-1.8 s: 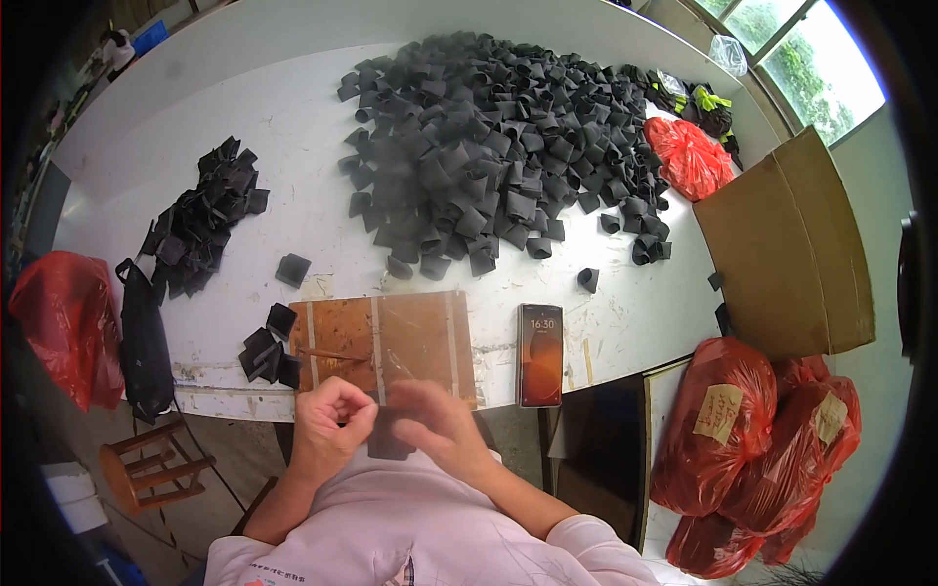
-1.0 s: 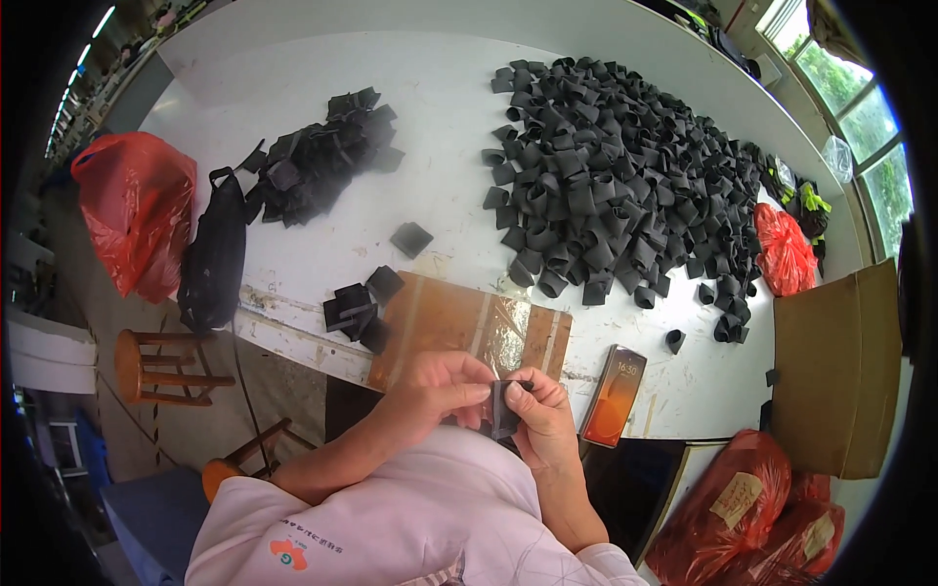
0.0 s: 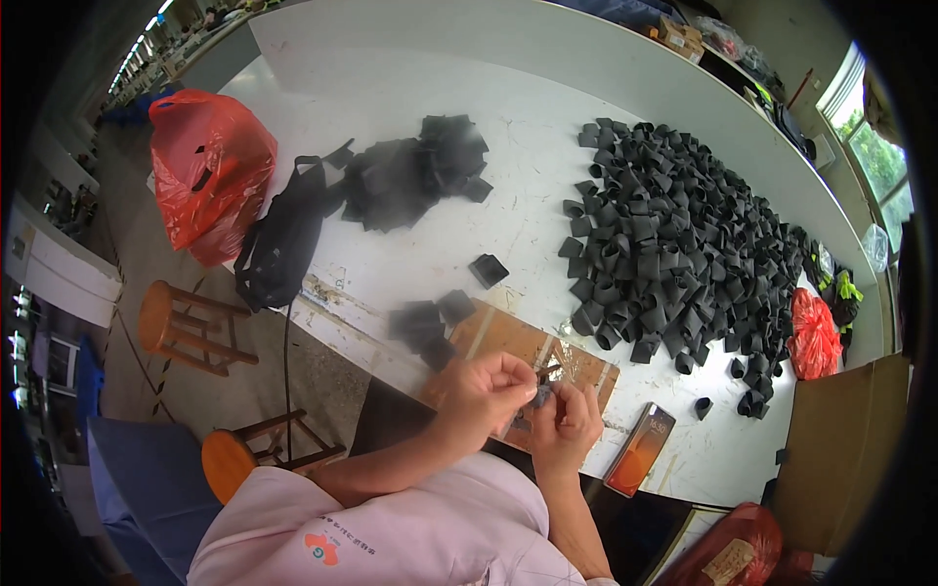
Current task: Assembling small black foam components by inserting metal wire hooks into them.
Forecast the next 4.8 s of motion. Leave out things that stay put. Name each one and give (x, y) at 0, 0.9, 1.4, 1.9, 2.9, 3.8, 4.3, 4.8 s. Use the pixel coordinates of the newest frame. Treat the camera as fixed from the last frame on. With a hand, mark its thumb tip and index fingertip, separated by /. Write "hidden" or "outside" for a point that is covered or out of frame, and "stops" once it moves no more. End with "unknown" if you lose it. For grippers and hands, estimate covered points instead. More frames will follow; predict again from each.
black fabric loop piece: (541, 396) (546, 378) (534, 365) (563, 352) hidden hidden hidden hidden
black fabric loop piece: (488, 270) (488, 270) (488, 270) (488, 270) (535, 429) (527, 383) (539, 394) (540, 378)
left hand: (532, 391)/(529, 383) (540, 364)/(547, 325) (502, 346)/(507, 346) (528, 345)/(533, 313) (504, 411)/(516, 409) (519, 395)/(518, 396) (523, 383)/(528, 370) (530, 365)/(535, 352)
right hand: (547, 398)/(554, 391) (564, 369)/(564, 364) (552, 381)/(562, 372) (571, 376)/(582, 381) (554, 420)/(549, 425) (524, 404)/(535, 396) (562, 392)/(545, 399) (560, 359)/(547, 379)

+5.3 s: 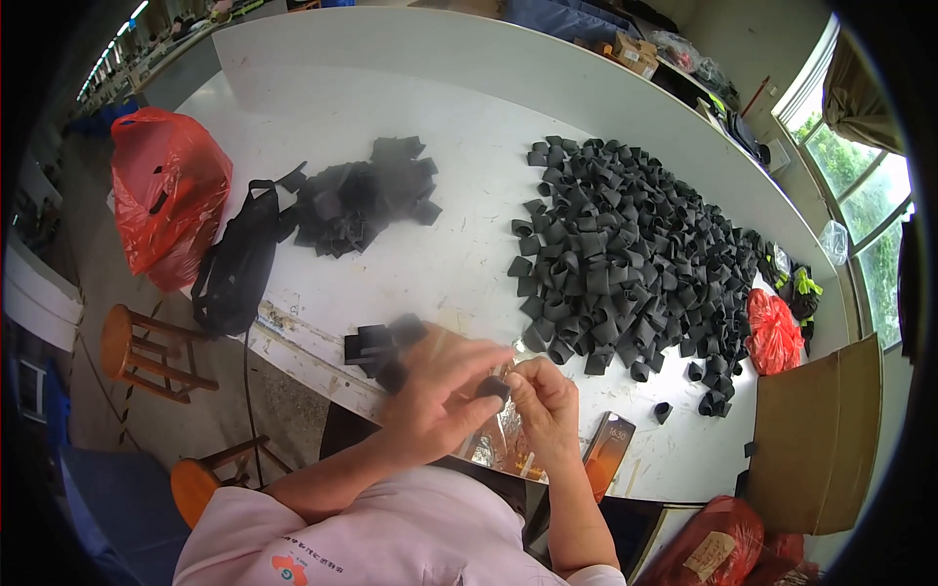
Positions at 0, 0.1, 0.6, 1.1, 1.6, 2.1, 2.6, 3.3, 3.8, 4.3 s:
black fabric loop piece: (492, 388) (511, 400) (488, 387) (502, 388) hidden hidden hidden hidden hidden hidden
black fabric loop piece: (406, 330) (406, 330) (406, 330) (406, 330) (415, 334) (499, 438) (503, 440) (501, 409) (495, 415) (490, 424)
left hand: (495, 387)/(505, 356) (506, 399)/(520, 379) (458, 374)/(463, 376) (484, 387)/(481, 381) (409, 327)/(401, 320) (477, 434)/(485, 437) (490, 443)/(489, 444) (481, 408)/(484, 401) (490, 418)/(487, 419) (480, 411)/(479, 409)
right hand: (508, 378)/(506, 384) (512, 394)/(522, 381) (502, 399)/(506, 389) (516, 397)/(524, 395) (509, 420)/(500, 433) (503, 438)/(499, 439) (496, 445)/(494, 442) (502, 416)/(507, 413) (504, 420)/(504, 422) (501, 418)/(497, 419)

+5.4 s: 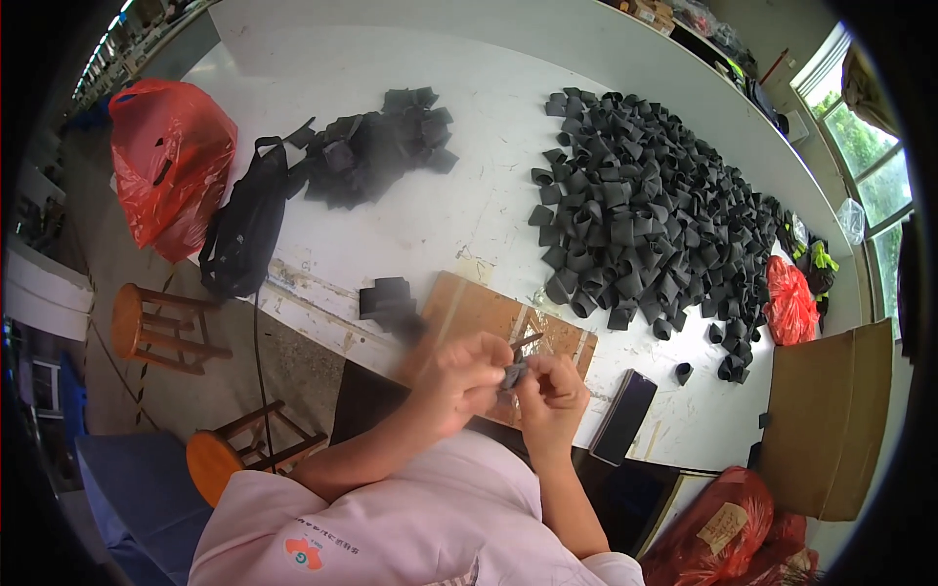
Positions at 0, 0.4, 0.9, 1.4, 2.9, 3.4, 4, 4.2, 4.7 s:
black fabric loop piece: (513, 377) (519, 362) (520, 342) (506, 330) (533, 347) hidden hidden hidden hidden
black fabric loop piece: (391, 292) (391, 292) (391, 292) (391, 292) (391, 292) (396, 290) (475, 384) (516, 380) (522, 367)
left hand: (494, 374)/(499, 357) (498, 351)/(505, 334) (523, 326)/(529, 294) (482, 320)/(493, 315) (517, 338)/(515, 334) (393, 284)/(380, 263) (480, 352)/(485, 348) (485, 376)/(494, 360) (505, 382)/(506, 379)
right hand: (523, 369)/(525, 364) (547, 352)/(533, 369) (544, 326)/(533, 335) (521, 348)/(529, 335) (515, 348)/(531, 355) (625, 301)/(597, 305) (480, 388)/(484, 374) (535, 375)/(519, 378) (533, 374)/(553, 362)

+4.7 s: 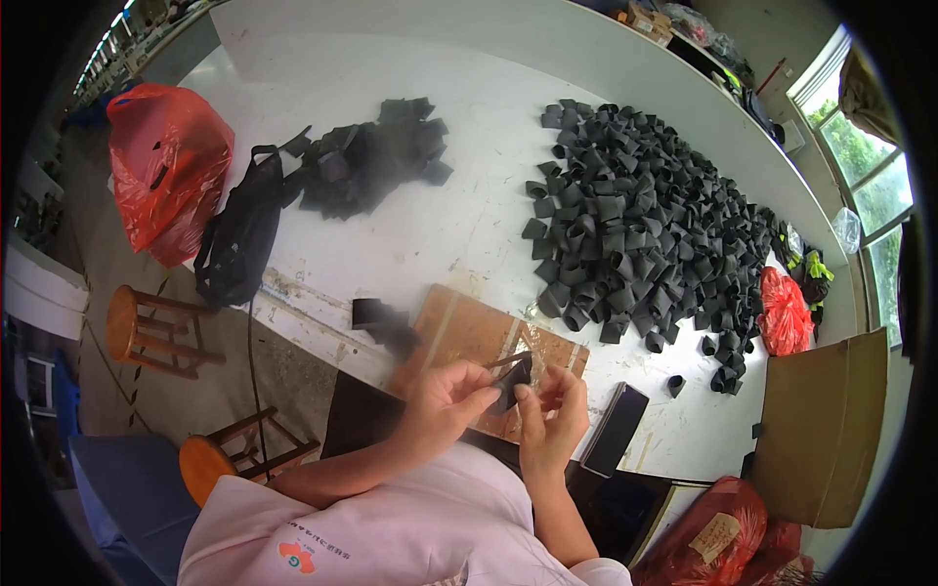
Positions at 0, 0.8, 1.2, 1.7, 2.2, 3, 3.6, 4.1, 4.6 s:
black fabric loop piece: (514, 381) (502, 386) (515, 365) (527, 370) (497, 353) (529, 365) (517, 381) hidden hidden
black fabric loop piece: (368, 314) (368, 314) (368, 314) (368, 314) (368, 314) (368, 314) (368, 314) (364, 310) (466, 384)
left hand: (497, 396)/(497, 393) (489, 396)/(492, 379) (487, 349)/(497, 330) (519, 361)/(530, 338) (467, 337)/(475, 341) (514, 391)/(509, 382) (496, 393)/(491, 391) (363, 311)/(352, 296) (460, 352)/(469, 345)
right hand: (524, 388)/(545, 376) (509, 389)/(508, 385) (545, 339)/(532, 367) (509, 383)/(544, 345) (509, 362)/(519, 358) (545, 378)/(532, 397) (526, 394)/(533, 393) (671, 305)/(664, 301) (472, 383)/(469, 376)

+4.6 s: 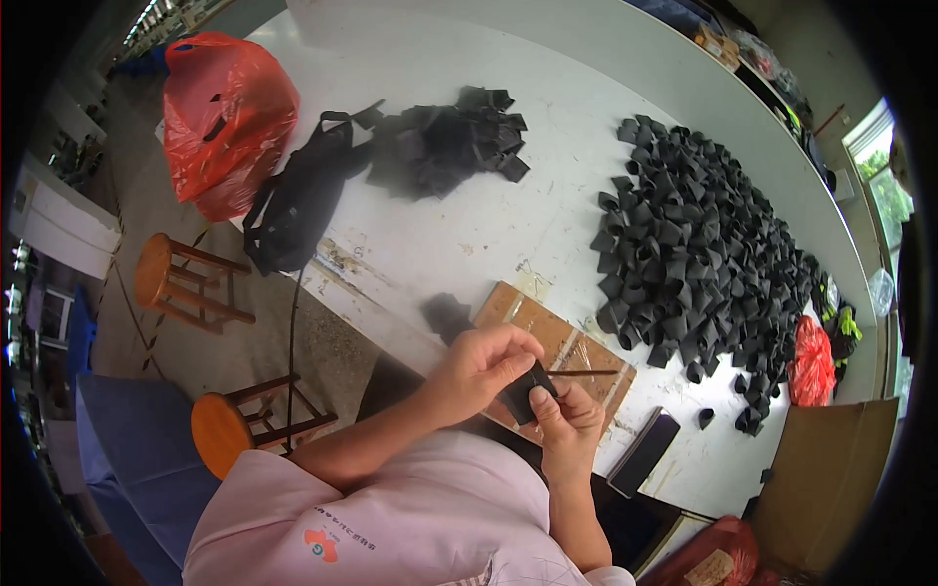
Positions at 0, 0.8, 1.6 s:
black fabric loop piece: (528, 393) (562, 403) (571, 410)
left hand: (530, 360)/(539, 355) (542, 403)/(546, 399) (558, 414)/(569, 397)
right hand: (535, 392)/(531, 384) (580, 392)/(569, 402) (578, 402)/(580, 401)

